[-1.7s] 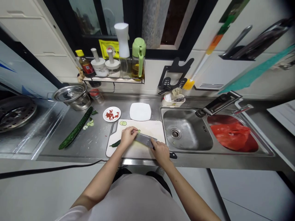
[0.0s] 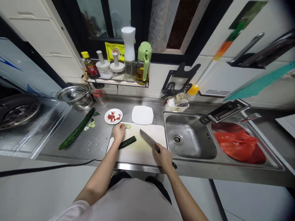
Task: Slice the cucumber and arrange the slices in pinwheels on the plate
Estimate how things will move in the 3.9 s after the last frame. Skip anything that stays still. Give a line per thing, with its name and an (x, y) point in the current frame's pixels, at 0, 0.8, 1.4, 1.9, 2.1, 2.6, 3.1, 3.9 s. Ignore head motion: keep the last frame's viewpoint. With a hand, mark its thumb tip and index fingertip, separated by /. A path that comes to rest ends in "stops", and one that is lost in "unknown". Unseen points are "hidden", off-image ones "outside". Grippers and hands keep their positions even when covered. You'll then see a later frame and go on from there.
kitchen knife with black handle: (152, 142) (145, 141) (139, 141) (138, 140) (138, 140) (141, 146) stops
left hand: (124, 126)/(125, 125) (134, 141)/(134, 138) stops
right hand: (155, 148)/(155, 143) (147, 146)/(148, 147) (142, 147)/(142, 147) (141, 147)/(141, 147) (141, 148)/(141, 147) (145, 154)/(144, 153) stops

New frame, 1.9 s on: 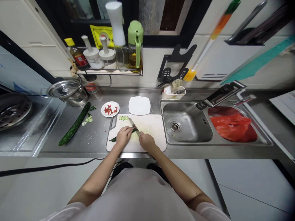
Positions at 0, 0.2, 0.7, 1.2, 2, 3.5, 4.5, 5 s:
kitchen knife with black handle: (137, 130) (137, 130) (140, 136) (138, 132) stops
right hand: (141, 136)/(141, 136) (141, 137)/(140, 136) (145, 142)/(144, 142) (143, 139)/(142, 139) (145, 141)/(143, 140) (142, 140)/(140, 139) stops

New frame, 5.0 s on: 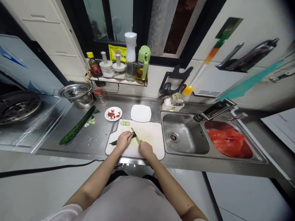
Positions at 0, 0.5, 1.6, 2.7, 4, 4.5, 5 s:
kitchen knife with black handle: (137, 139) (143, 142) (147, 143) (151, 141) (150, 139) (145, 135) (138, 135)
thin cucumber slice: hidden hidden (138, 135) (130, 123) stops
left hand: (132, 135)/(134, 134) (132, 134)/(134, 134) (138, 137)/(137, 132) (126, 123)/(128, 121) (122, 125)/(123, 123) (131, 136)/(131, 134) (132, 135)/(134, 134)
right hand: (142, 145)/(140, 144) (148, 148)/(147, 147) (151, 148)/(151, 140) (156, 148)/(156, 142) (155, 144)/(154, 140) (147, 140)/(146, 140) (142, 141)/(141, 142)

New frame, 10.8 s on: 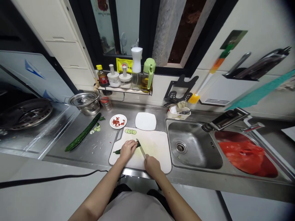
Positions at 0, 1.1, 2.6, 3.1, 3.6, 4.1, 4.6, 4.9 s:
kitchen knife with black handle: (142, 151) (145, 150) (156, 152) (156, 152) (155, 151) (153, 149) (152, 146) (146, 148)
left hand: (136, 144)/(138, 143) (136, 145)/(138, 144) (134, 134)/(133, 133) (133, 132)/(134, 130) (134, 131)/(133, 129) (128, 139)/(129, 138) (134, 148)/(135, 143) (134, 146)/(135, 142)
right hand: (147, 159)/(146, 159) (150, 156)/(148, 156) (162, 161)/(163, 152) (160, 160)/(161, 152) (160, 158)/(160, 151) (157, 155)/(157, 151) (155, 154)/(155, 154) (150, 154)/(150, 155)

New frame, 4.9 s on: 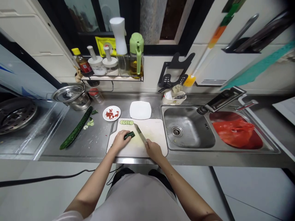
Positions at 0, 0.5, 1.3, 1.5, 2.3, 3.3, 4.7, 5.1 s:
kitchen knife with black handle: (142, 137) (139, 137) (138, 137) (139, 140) (137, 135) (138, 138) stops
right hand: (146, 143)/(147, 143) (143, 142)/(143, 142) (144, 145)/(142, 144) (145, 147)/(143, 146) (142, 143)/(141, 143) (145, 147)/(142, 146) (143, 147)/(141, 146) (145, 149)/(143, 148)

